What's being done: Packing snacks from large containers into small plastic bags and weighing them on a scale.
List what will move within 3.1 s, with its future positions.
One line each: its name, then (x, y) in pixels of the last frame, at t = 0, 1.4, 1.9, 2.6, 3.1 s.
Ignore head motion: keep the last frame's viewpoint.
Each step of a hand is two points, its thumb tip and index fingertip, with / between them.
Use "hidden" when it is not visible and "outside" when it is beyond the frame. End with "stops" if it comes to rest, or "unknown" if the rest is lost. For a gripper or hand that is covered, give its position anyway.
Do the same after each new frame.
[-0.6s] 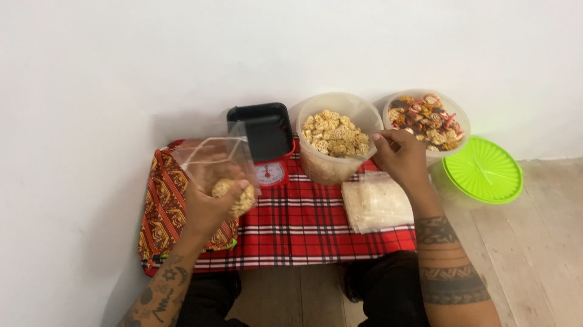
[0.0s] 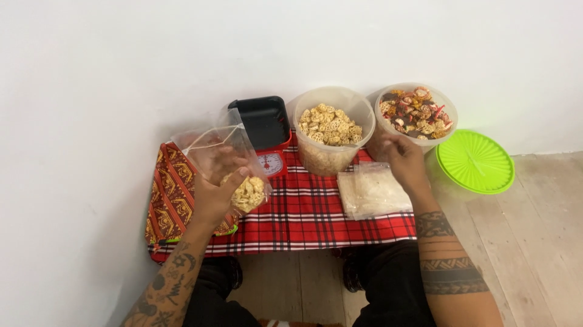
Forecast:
small clear plastic bag of snacks: (228, 171) (266, 183) (247, 188) (283, 178) (282, 176)
metal spoon: hidden hidden hidden (344, 120) (334, 127)
left hand: (251, 173)/(236, 151) (312, 192)/(251, 172) (265, 180)/(243, 162) (290, 186)/(281, 161) (290, 181)/(283, 158)
right hand: (386, 145)/(381, 137) (290, 199)/(285, 204) (347, 157)/(366, 131) (357, 117)/(359, 114) (360, 113)/(356, 116)

